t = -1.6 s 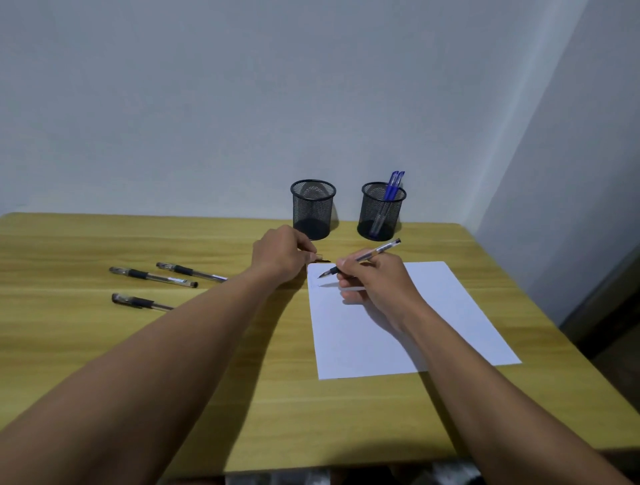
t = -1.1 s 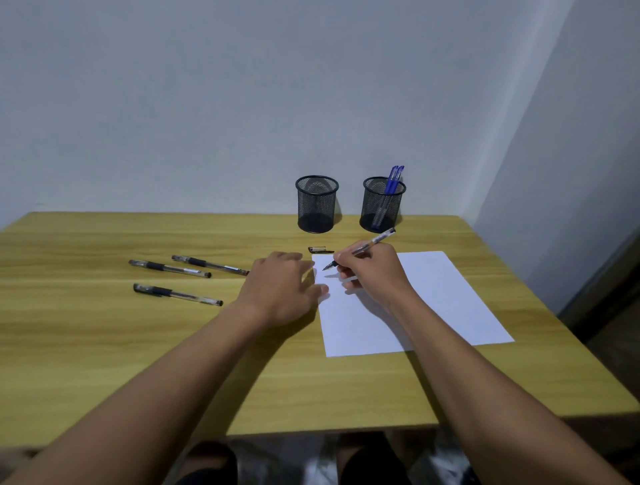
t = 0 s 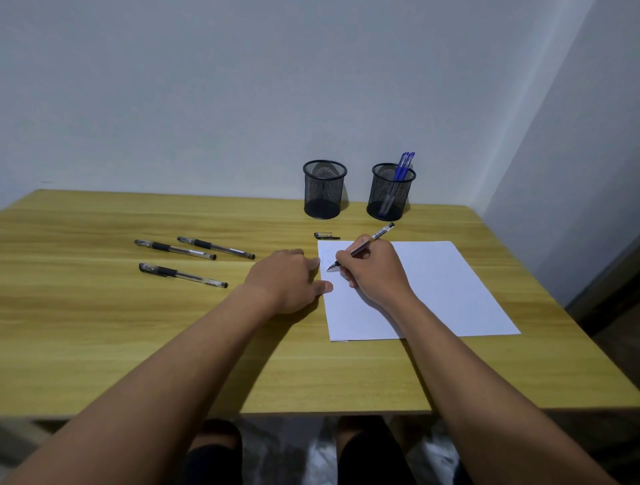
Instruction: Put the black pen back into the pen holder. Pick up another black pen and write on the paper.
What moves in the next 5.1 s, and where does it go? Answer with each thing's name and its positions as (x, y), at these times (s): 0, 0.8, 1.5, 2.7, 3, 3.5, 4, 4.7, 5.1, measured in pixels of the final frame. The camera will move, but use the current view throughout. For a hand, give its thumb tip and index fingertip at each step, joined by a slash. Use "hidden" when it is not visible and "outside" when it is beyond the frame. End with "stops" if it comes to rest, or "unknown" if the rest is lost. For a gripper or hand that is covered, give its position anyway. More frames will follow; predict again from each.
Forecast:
black gel pen: (361, 247) (367, 246) (384, 216) (386, 185) (361, 190) (375, 133) (337, 152) (308, 169) (308, 169)
black pen cap: (326, 236) (326, 236) (329, 235) (341, 188) (330, 175) hidden hidden hidden hidden
left hand: (332, 280)/(318, 255) (333, 279)/(320, 253) (322, 232)/(323, 234) (334, 192)/(336, 189) (322, 176)/(324, 173) (330, 197)/(291, 170) (333, 191)/(315, 173) (253, 192)/(247, 175) (198, 223)/(204, 216)
right hand: (340, 254)/(345, 261) (346, 254)/(350, 262) (368, 217)/(366, 219) (368, 179)/(368, 180) (370, 188)/(368, 186) (374, 132)/(375, 132) (334, 144)/(337, 142) (291, 169)/(290, 162) (228, 242)/(230, 229)

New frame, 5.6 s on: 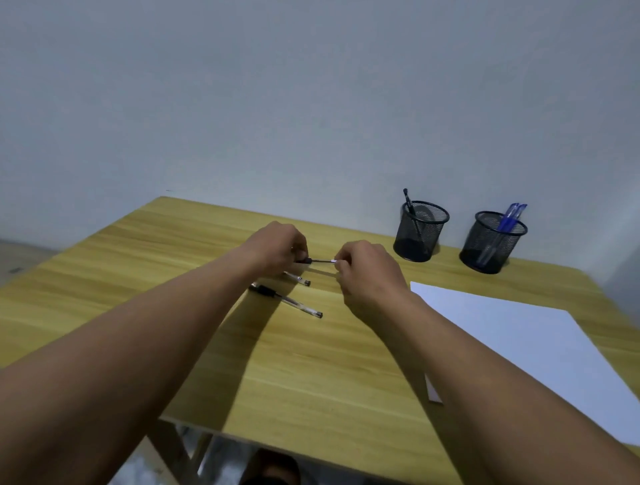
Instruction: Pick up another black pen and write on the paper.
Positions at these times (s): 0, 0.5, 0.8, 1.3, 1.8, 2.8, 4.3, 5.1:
black gel pen: (318, 261) (418, 222) (461, 231) (469, 242) (486, 265) (476, 298) (482, 312) (514, 273)
black pen cap: hidden hidden hidden (419, 238) (395, 250) (428, 280) stops
left hand: (300, 253)/(305, 256) (379, 231)/(382, 227) (398, 233)/(401, 230) (413, 238)/(417, 238) (383, 256)/(390, 252) (429, 341)/(412, 306) (431, 345)/(419, 304) (421, 274)/(417, 266)
right hand: (343, 259)/(338, 265) (400, 223)/(400, 221) (430, 228)/(426, 229) (441, 236)/(438, 241) (458, 265)/(456, 268) (444, 299)/(446, 309) (454, 315)/(455, 323) (480, 270)/(475, 281)

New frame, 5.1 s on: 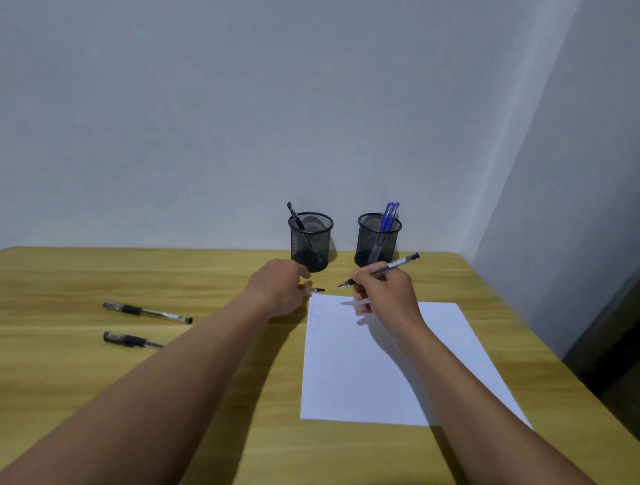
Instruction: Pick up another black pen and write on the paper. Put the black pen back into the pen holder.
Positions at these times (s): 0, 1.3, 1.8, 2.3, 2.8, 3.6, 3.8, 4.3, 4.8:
black gel pen: (379, 271) (376, 239) (362, 236) (379, 244) (534, 289) outside outside outside outside
black pen cap: (315, 290) (327, 244) (320, 242) hidden hidden hidden hidden hidden hidden
left hand: (310, 285)/(308, 278) (315, 248)/(323, 245) (304, 245)/(314, 242) (338, 242)/(347, 237) (476, 264)/(467, 250) outside/(635, 401) outside/(637, 403) stops
right hand: (356, 273)/(353, 284) (349, 236)/(351, 238) (366, 243)/(370, 237) (389, 242)/(381, 244) (550, 288)/(532, 287) outside outside outside outside

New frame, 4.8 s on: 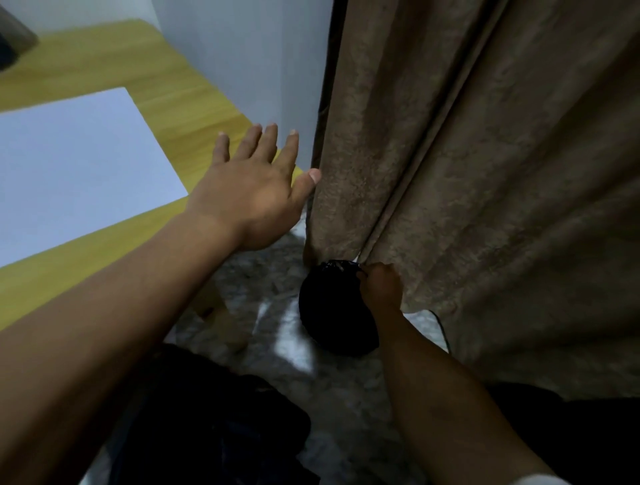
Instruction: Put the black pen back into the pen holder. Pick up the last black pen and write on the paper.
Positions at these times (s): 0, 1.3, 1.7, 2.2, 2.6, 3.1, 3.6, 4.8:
left hand: (313, 171)/(293, 127) outside unknown
right hand: (362, 271)/(368, 279) outside outside outside outside unknown

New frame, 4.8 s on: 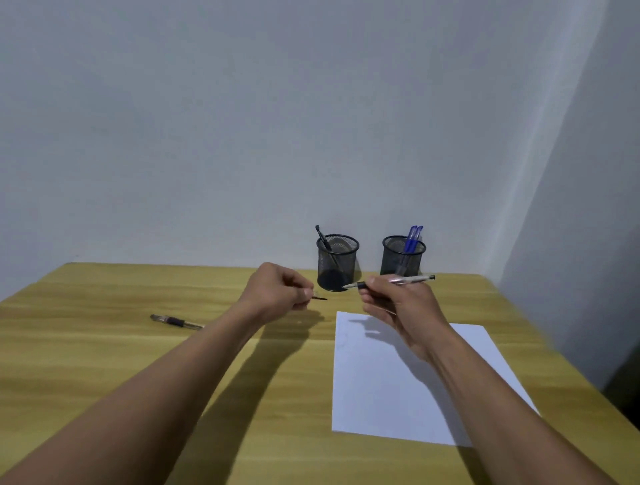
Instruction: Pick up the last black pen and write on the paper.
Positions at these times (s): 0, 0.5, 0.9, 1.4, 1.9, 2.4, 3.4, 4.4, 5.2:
black gel pen: (389, 282) (387, 299) (384, 316) (379, 332) (374, 346) (378, 346) (399, 308) (400, 278) (399, 280)
black pen cap: (316, 297) (328, 306) (324, 307) (324, 307) (324, 307) (324, 307) (324, 307) (346, 287) (354, 279)
left hand: (307, 295)/(308, 294) (327, 298)/(323, 298) (337, 335)/(332, 318) (348, 372)/(335, 336) (349, 382)/(334, 337) (349, 382)/(335, 337) (336, 334)/(323, 321) (339, 282)/(351, 282) (346, 278)/(351, 275)
right hand: (367, 283)/(364, 285) (368, 297)/(362, 303) (364, 311)/(359, 318) (355, 335)/(360, 344) (349, 346)/(356, 356) (351, 348)/(358, 356) (373, 308)/(372, 315) (378, 276)/(377, 275) (374, 276)/(376, 275)

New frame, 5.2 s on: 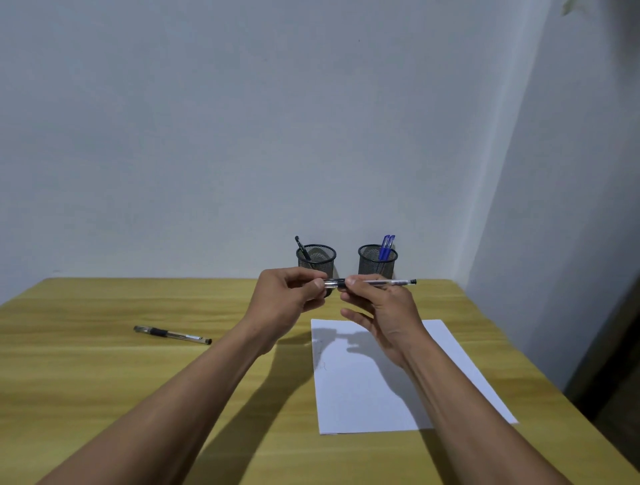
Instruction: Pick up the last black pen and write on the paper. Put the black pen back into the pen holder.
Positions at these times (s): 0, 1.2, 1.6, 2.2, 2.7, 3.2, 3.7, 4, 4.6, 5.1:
black gel pen: (366, 283) (324, 249) (322, 255) stops
black gel pen: (173, 335) (173, 335) (173, 335) (173, 335) (174, 327) (273, 278) (318, 280) (322, 292) (328, 296) (329, 291)
left hand: (320, 283)/(325, 280) (322, 279)/(306, 259) (301, 272)/(278, 247) (146, 331)/(151, 314) (144, 335)/(151, 327) (230, 296)/(234, 289) (272, 291)/(275, 285) (278, 303)/(281, 300) (288, 304)/(291, 304) (289, 300)/(292, 298)
right hand: (345, 280)/(347, 280) (325, 236)/(327, 235) (317, 239)/(319, 230) (180, 340)/(190, 319) (196, 322)/(189, 326) (236, 289)/(235, 289) (292, 284)/(291, 285) (298, 296)/(298, 297) (306, 298)/(307, 300) (308, 295)/(309, 296)

